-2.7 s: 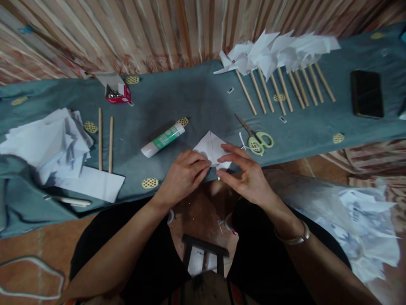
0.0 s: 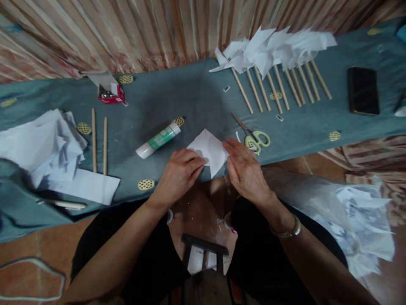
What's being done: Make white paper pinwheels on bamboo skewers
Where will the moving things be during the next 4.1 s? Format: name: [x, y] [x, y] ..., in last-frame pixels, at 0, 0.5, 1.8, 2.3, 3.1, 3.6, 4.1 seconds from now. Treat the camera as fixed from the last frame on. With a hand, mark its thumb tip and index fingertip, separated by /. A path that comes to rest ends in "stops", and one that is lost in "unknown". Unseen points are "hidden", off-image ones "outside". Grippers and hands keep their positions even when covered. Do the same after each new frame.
white paper pinwheel: [208, 152] [199, 150] [203, 153] stops
left hand: [203, 165]/[207, 162] [201, 171]/[202, 164] [203, 180]/[208, 171] [203, 178]/[206, 174] stops
right hand: [229, 163]/[219, 145] [221, 172]/[212, 158] [212, 165]/[209, 166] [210, 162]/[208, 164] [209, 162]/[209, 162] [208, 163]/[203, 163] [211, 169]/[200, 162]

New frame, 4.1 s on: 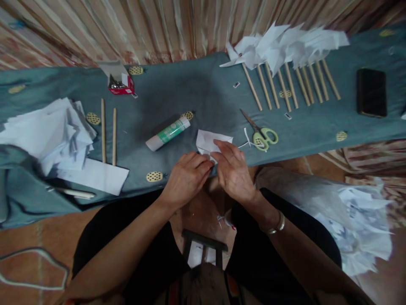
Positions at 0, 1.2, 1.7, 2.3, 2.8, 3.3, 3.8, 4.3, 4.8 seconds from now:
white paper pinwheel: [211, 145] [212, 148] [212, 152] [210, 151] [210, 151] [210, 152] [209, 151] [211, 150] [213, 153]
left hand: [211, 169]/[212, 166] [209, 166]/[212, 164] [206, 171]/[211, 167] [209, 173]/[212, 170] [210, 173]/[213, 169] [211, 175]/[214, 171] [211, 175]/[214, 171] [212, 171]/[216, 165] [200, 162]/[208, 155]
right hand: [220, 163]/[208, 156] [227, 166]/[221, 154] [223, 161]/[223, 160] [216, 158]/[216, 158] [216, 158]/[216, 158] [216, 158]/[215, 157] [219, 160]/[209, 158] [224, 163]/[210, 158] [233, 158]/[224, 150]

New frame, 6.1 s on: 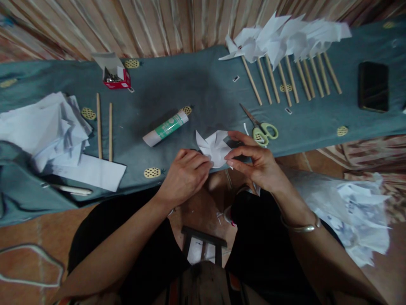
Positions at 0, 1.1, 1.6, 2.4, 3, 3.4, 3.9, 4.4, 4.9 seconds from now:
left hand: [209, 169]/[213, 167] [213, 172]/[217, 166] [212, 172]/[217, 168] [212, 172]/[217, 168] [212, 172]/[215, 168] [212, 172]/[214, 168] [211, 170]/[215, 166] [211, 170]/[216, 166] [192, 155]/[200, 149]
right hand: [228, 162]/[226, 161] [216, 153]/[216, 153] [216, 154]/[216, 153] [217, 155]/[208, 154] [223, 163]/[209, 152] [219, 161]/[207, 151] [228, 158]/[214, 148] [227, 158]/[214, 144] [222, 152]/[222, 129]

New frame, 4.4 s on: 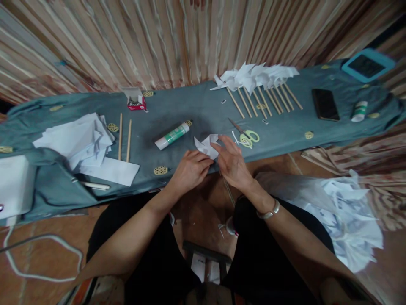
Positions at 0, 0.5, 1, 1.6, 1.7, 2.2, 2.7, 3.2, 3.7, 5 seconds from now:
white paper pinwheel: [207, 147] [207, 149] [202, 144] [207, 141] [208, 142] [216, 144] [217, 144] [218, 144] [219, 145] [216, 146]
left hand: [209, 166]/[213, 164] [193, 154]/[199, 150] [186, 144]/[180, 133] [211, 144]/[205, 137] [211, 145]/[204, 136] [218, 147]/[209, 134] [220, 144]/[213, 134] [222, 146]/[214, 137] [223, 147]/[215, 137] [219, 148]/[212, 138]
right hand: [221, 156]/[211, 146] [217, 153]/[216, 135] unknown

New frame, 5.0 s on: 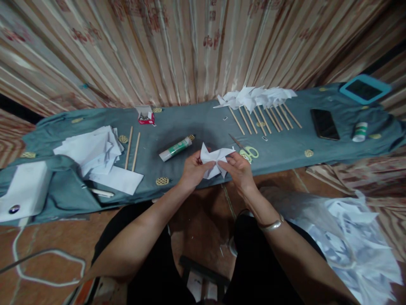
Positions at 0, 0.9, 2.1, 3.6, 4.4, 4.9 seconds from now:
white paper pinwheel: [216, 161] [203, 158] [194, 155] [183, 146] [131, 136] [136, 137]
left hand: [218, 163]/[212, 153] [205, 159]/[199, 149] [195, 155]/[190, 144] [182, 145]/[179, 137] [128, 135]/[128, 130] [133, 136]/[134, 130]
right hand: [216, 162]/[221, 153] [203, 159]/[209, 151] [209, 145]/[207, 144] [197, 132]/[200, 132] [147, 117]/[146, 118] unknown

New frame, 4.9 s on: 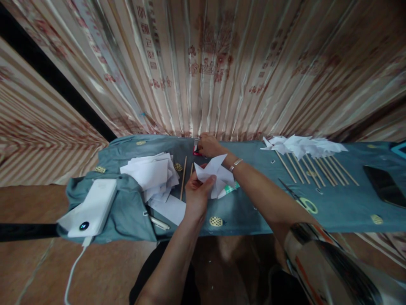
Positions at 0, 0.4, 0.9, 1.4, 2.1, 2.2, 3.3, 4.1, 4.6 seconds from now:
white paper pinwheel: [214, 175] [216, 175] [217, 175] [217, 175] [239, 182] [246, 183] [264, 189] [276, 195] [276, 195]
small metal thumbtack: hidden hidden hidden hidden [264, 197] [267, 198] [287, 191] [278, 198] [277, 198]
left hand: [217, 176]/[209, 166] [219, 176]/[210, 166] [219, 176]/[210, 166] [221, 176]/[211, 166] [243, 184]/[233, 173] [251, 186]/[240, 175] [268, 192]/[259, 181] [282, 198]/[270, 184] [282, 199]/[271, 185]

